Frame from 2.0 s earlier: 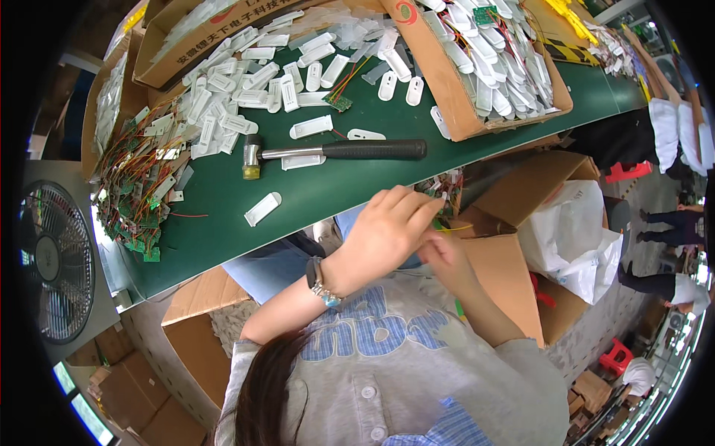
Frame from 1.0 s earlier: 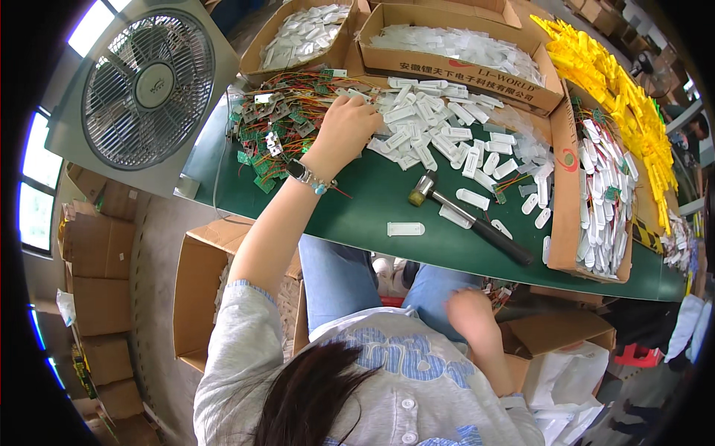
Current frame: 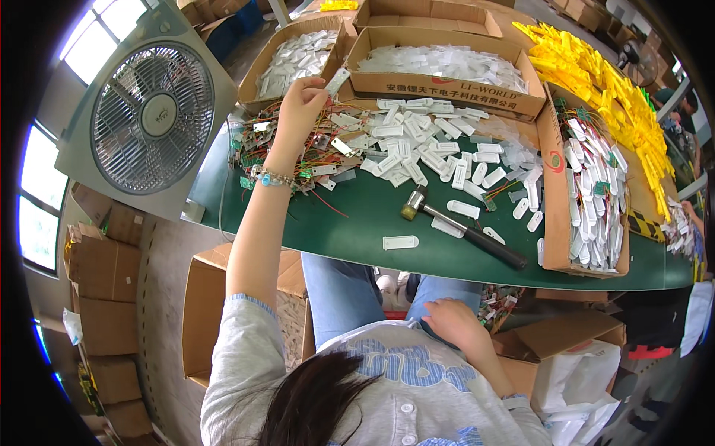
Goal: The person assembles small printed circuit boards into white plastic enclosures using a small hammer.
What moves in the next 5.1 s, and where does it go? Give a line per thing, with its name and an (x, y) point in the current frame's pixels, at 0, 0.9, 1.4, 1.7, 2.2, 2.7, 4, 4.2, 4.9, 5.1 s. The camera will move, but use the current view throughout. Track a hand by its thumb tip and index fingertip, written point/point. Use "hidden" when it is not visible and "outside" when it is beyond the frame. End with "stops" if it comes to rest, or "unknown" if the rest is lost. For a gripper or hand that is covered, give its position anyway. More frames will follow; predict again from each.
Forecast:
wired circuit board with LED strip: (334, 85) (312, 89) (336, 79) (327, 83) (357, 220) (349, 241) (357, 242) (357, 243) (367, 228) (366, 229)
left hand: (324, 92)/(323, 87) (303, 71)/(302, 71) (328, 58)/(327, 56) (313, 76)/(324, 71) (350, 216)/(352, 210) (395, 249)/(395, 243) (378, 260)/(380, 257) (377, 265)/(380, 260) (382, 263)/(395, 239) (382, 263)/(395, 240)
right hand: (423, 320)/(430, 313) (422, 320)/(427, 311) (421, 321)/(423, 309) (417, 300)/(408, 289) (409, 258)/(409, 243) (416, 263)/(414, 244) (403, 269)/(403, 253) (407, 267)/(404, 252) (411, 271)/(405, 257) (411, 272)/(405, 257)

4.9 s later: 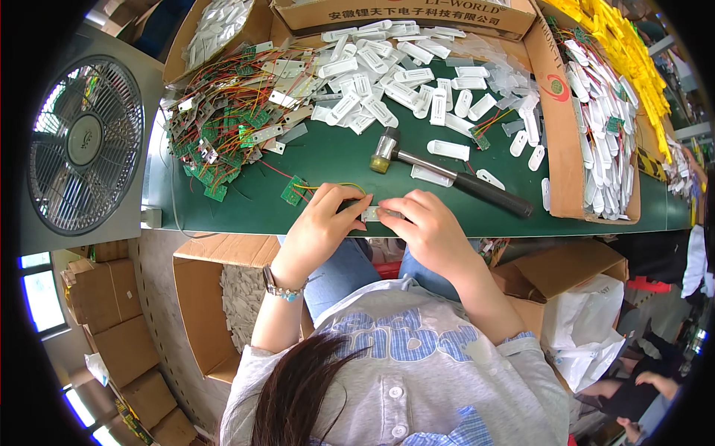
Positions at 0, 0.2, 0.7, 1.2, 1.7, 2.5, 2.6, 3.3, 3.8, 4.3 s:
white plastic enclosure: (379, 214) (379, 215) (395, 209) stops
translucent plastic cover: hidden hidden hidden hidden hidden hidden (474, 45) (425, 202) (384, 212) (388, 212)
right hand: (395, 232)/(384, 217) (394, 233)/(384, 217) (406, 211)/(396, 202) (460, 107)/(451, 97) (490, 71)/(490, 65) (473, 50)/(471, 45) (474, 47)/(471, 44) (441, 211)/(430, 195) (402, 224)/(387, 212) (402, 226)/(387, 211)

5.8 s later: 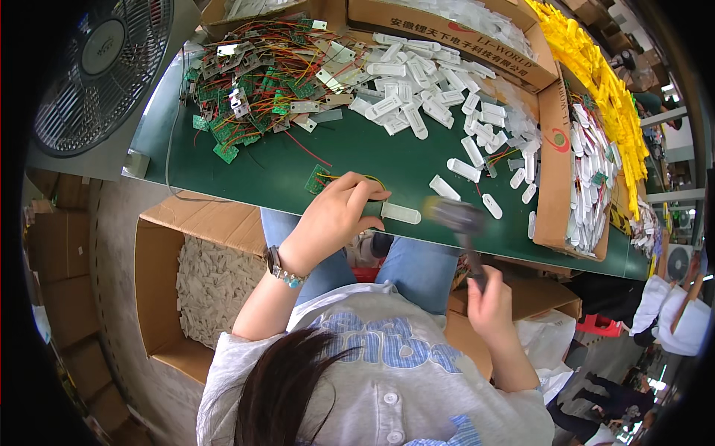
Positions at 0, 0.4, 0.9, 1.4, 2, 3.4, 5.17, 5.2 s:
small hammer with black handle: (469, 251) (446, 245) (460, 255) (457, 204) (459, 194) stops
white plastic enclosure: (401, 213) (398, 213) (399, 215) (396, 213) (411, 182) hidden hidden hidden
wired circuit board with LED strip: (355, 184) (354, 184) (354, 184) (354, 184) (369, 169) hidden hidden hidden
translucent plastic cover: (402, 213) (399, 213) (399, 215) (397, 213) (411, 182) hidden hidden hidden
white plastic enclosure: hidden hidden hidden hidden hidden (399, 71) (406, 210) (406, 212)
wired circuit board with LED strip: hidden hidden hidden hidden hidden hidden (336, 69) (321, 81)
left hand: (378, 227)/(380, 195) (378, 230)/(377, 189) (379, 230)/(379, 190) (375, 226)/(381, 204) (320, 187)/(325, 181) (337, 180)/(343, 166) (332, 74)/(332, 61) (339, 92)/(339, 79)
right hand: (467, 280)/(475, 268) (461, 274)/(471, 258) (466, 279)/(473, 263) (477, 229)/(479, 211) (419, 199)/(414, 179) (396, 85)/(398, 69) (411, 224)/(417, 203) (411, 224)/(418, 203)

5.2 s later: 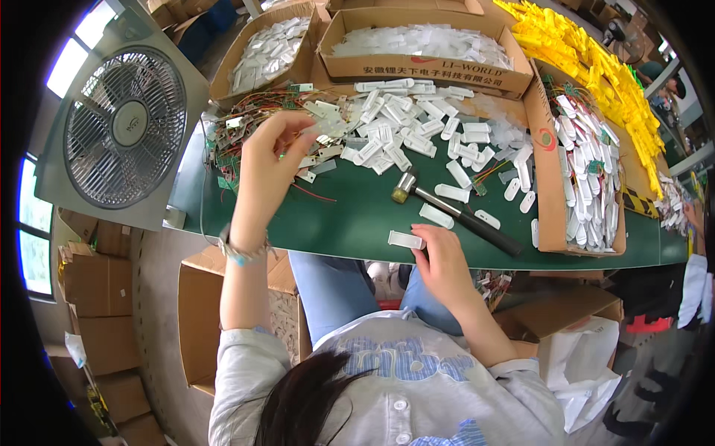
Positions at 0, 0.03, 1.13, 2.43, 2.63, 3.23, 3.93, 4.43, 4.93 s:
wired circuit board with LED strip: (313, 130) (303, 143) (352, 241) (353, 237) (355, 239) (356, 242) (362, 237) stops
left hand: (310, 136)/(308, 124) (318, 149)/(317, 138) (287, 410)/outside (378, 246)/(379, 242) (378, 255)/(381, 251) (379, 257)/(385, 244) (383, 255)/(397, 234) (389, 256)/(397, 237) (393, 255)/(401, 238)
right hand: (414, 252)/(413, 232) (415, 252)/(414, 231) (420, 261)/(403, 246) (413, 263)/(405, 247) (406, 265)/(403, 247) (416, 260)/(407, 248) (416, 263)/(407, 249) (422, 259)/(408, 247) (516, 165)/(507, 154)

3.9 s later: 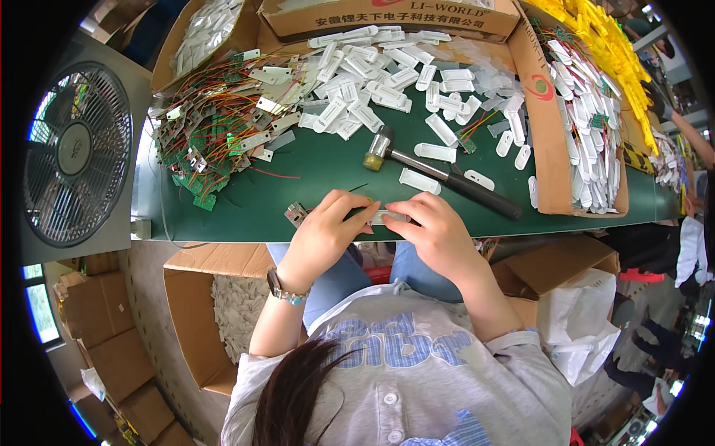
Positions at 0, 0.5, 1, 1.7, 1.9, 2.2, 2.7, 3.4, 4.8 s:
small hammer with black handle: (447, 178) (447, 178) (447, 178) (447, 178) (447, 178) (447, 178) (447, 178) (453, 178) (498, 230)
translucent plastic cover: hidden hidden hidden (441, 213) (445, 207) (434, 213) (389, 217) (395, 216) (395, 215)
right hand: (402, 235)/(390, 220) (409, 230)/(391, 219) (506, 115)/(495, 103) (445, 223)/(449, 211) (451, 220)/(448, 201) (446, 227)/(433, 210) (398, 234)/(385, 218) (485, 198)/(488, 178) (488, 272)/(496, 254)

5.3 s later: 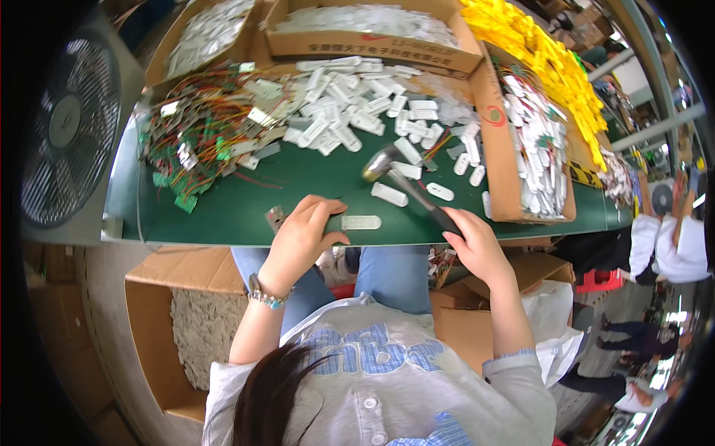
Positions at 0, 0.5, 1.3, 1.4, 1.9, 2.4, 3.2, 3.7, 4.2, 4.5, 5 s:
white plastic enclosure: hidden hidden hidden hidden (388, 76) (356, 204) (347, 205) (348, 204) (348, 205) (348, 205) (350, 210)
wired circuit board with LED strip: hidden hidden hidden hidden (262, 93) (267, 91) (202, 22) outside (199, 29) (186, 57) (282, 199)
left hand: (345, 241)/(340, 209) (297, 223)/(306, 213) (288, 214)/(294, 194) (290, 213)/(296, 194) (302, 214)/(304, 195) (264, 113)/(269, 107) (194, 14)/(192, 12) outside unknown
right hand: (445, 235)/(443, 211) (362, 226)/(352, 213) (442, 84)/(439, 83) (405, 84)/(403, 84) (388, 79)/(391, 74) (374, 211)/(372, 189) (366, 227)/(361, 213) (369, 225)/(363, 211) (368, 225)/(362, 212) (371, 227)/(363, 210) (367, 222)/(362, 202)

